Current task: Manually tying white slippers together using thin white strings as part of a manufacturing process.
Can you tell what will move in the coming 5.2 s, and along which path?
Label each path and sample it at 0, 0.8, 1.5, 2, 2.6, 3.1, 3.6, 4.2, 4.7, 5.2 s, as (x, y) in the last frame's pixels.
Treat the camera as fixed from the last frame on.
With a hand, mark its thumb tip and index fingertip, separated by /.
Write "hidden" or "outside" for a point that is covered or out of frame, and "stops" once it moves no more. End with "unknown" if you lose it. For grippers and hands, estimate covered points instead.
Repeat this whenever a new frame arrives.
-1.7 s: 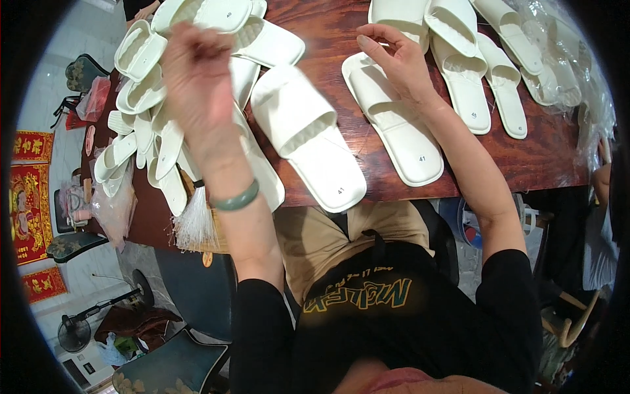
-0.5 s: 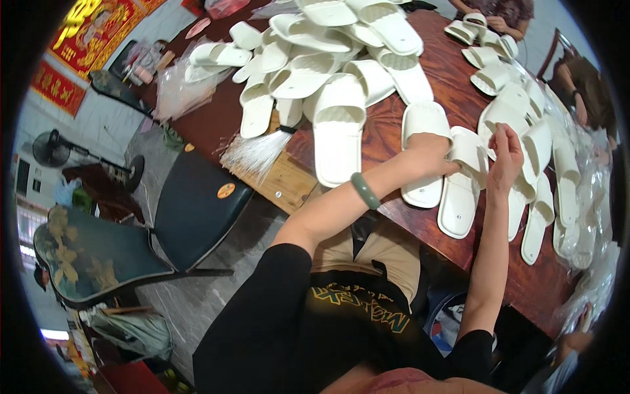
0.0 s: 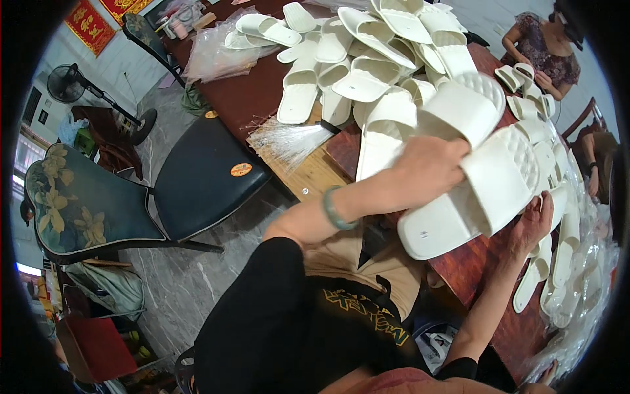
white slipper, size 41: (448, 123) (245, 33) hidden hidden hidden hidden hidden hidden hidden hidden
white slipper, size 41: (474, 195) (267, 52) hidden hidden hidden hidden hidden hidden hidden hidden
white slipper, size 41: (548, 211) (548, 211) (548, 211) (555, 222) (543, 219) (572, 217) (478, 192) (475, 199) stops
white slipper, size 40: (527, 176) (527, 176) (527, 176) (527, 176) (523, 181) (584, 177) (499, 234) stops
thin white string: hidden hidden hidden hidden hidden hidden hidden (433, 172) (456, 202) (443, 214)
left hand: (455, 166)/(455, 159) (275, 33)/(275, 37) (413, 91)/(414, 94) (504, 197)/(491, 207) (505, 187)/(500, 200) (518, 225)/(523, 180) (472, 191)/(474, 184) (449, 158)/(443, 160) (452, 202)/(453, 209) (436, 202)/(441, 215)
right hand: (548, 196)/(545, 190) (483, 183)/(482, 185) (498, 184)/(503, 181) (546, 210)/(567, 193) (535, 188)/(538, 187) (596, 184)/(589, 178) (489, 239)/(486, 230) (495, 227)/(518, 208) (458, 204)/(456, 201) (470, 206)/(478, 199)

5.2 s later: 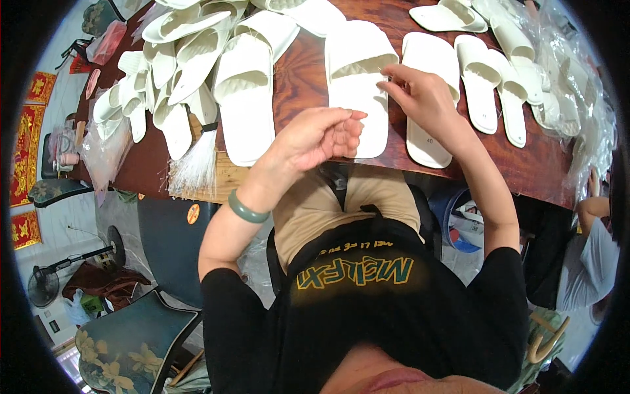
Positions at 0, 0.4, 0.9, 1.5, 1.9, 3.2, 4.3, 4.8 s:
thin white string: (362, 114) (366, 111) (381, 131) (384, 142) (333, 109) (330, 78) (391, 87) (442, 113)
left hand: (345, 109)/(362, 116) (342, 108)/(361, 110) (362, 128)/(379, 129) (369, 115)/(387, 124) (361, 75)/(373, 83) (354, 60)/(348, 84) (365, 7)/(367, 11) (424, 41)/(419, 44)
right hand: (384, 85)/(388, 71) (401, 108)/(398, 85) (402, 154)/(390, 128) (406, 172)/(383, 150) (364, 137)/(333, 115) (374, 87)/(374, 78) (420, 102)/(410, 98) (437, 138)/(437, 141)

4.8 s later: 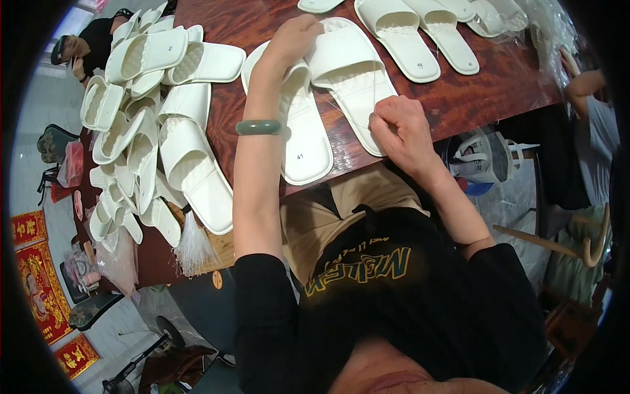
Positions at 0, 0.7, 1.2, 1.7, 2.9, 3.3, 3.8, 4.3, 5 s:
thin white string: (374, 87) (334, 44) (337, 38) (280, 24) (278, 33) (281, 31) (280, 34) (283, 34) (286, 29)
left hand: (322, 25)/(320, 31) (319, 25)/(321, 30) (326, 24)/(330, 27) (272, 18)/(279, 17) (269, 34)/(273, 28) (275, 34)/(278, 27) (275, 33)/(277, 30) (277, 33)/(280, 30) (281, 37)/(283, 29)
right hand: (378, 117)/(380, 119) (351, 71)/(359, 76) (351, 65)/(358, 68) (293, 31)/(291, 29) (289, 36)/(287, 39) (290, 33)/(288, 35) (288, 36)/(289, 35) (289, 35)/(290, 30) (293, 29)/(296, 26)

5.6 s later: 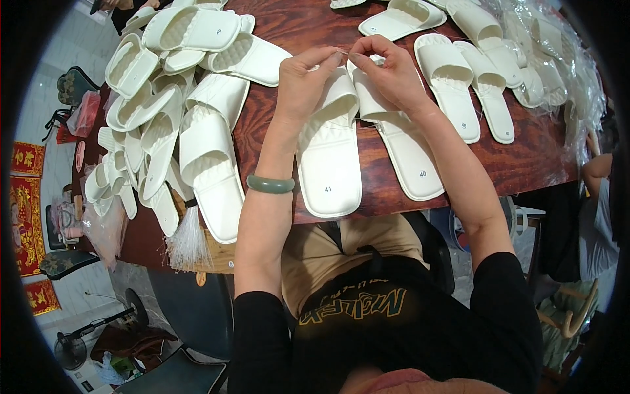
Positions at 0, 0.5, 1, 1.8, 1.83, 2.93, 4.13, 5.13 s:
thin white string: (345, 53) (349, 53) (319, 65) hidden hidden (296, 86) (360, 182) (344, 93)
left hand: (340, 59)/(343, 51) (341, 59)/(345, 52) (314, 40)/(318, 37) (227, 393)/outside (225, 386)/outside (269, 56)/(279, 46) (286, 57)/(284, 73) (325, 56)/(315, 70)
right hand: (355, 57)/(356, 53) (356, 56)/(356, 52) (371, 41)/(371, 37) (386, 34)/(380, 32) (389, 33)/(383, 32) (319, 118)/(309, 110) (376, 203)/(368, 212) (357, 119)/(354, 133)

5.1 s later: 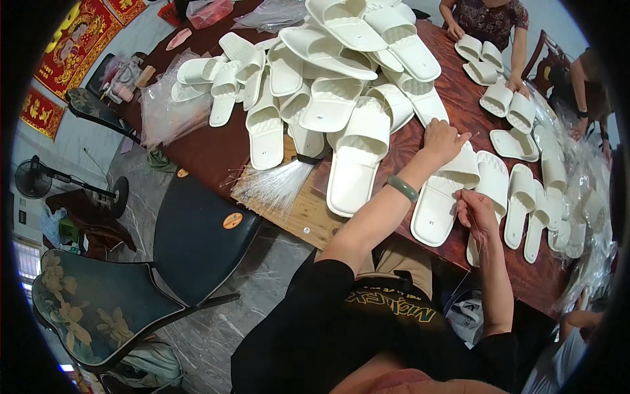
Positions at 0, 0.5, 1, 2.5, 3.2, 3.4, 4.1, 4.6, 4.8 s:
white slipper, size 40: (490, 197) (490, 197) (490, 197) (486, 210) stops
thin white string: (465, 167) (463, 163) (470, 131) hidden (505, 142) (473, 139) (488, 134) (482, 136) (482, 136)
left hand: (467, 136)/(452, 138) (472, 138)/(458, 141) (468, 133)/(466, 138) (493, 164)/(489, 169) (497, 130)/(497, 131) (476, 127)/(481, 128) (468, 119)/(470, 122) (472, 125)/(470, 127) (473, 125)/(472, 127)
right hand: (466, 190)/(457, 196) (463, 188)/(455, 192) (467, 219)/(459, 222) (479, 210)/(482, 205) (492, 205)/(499, 194) (472, 155)/(469, 148) (489, 149)/(484, 147) (484, 152)/(484, 154) (485, 152)/(483, 153)

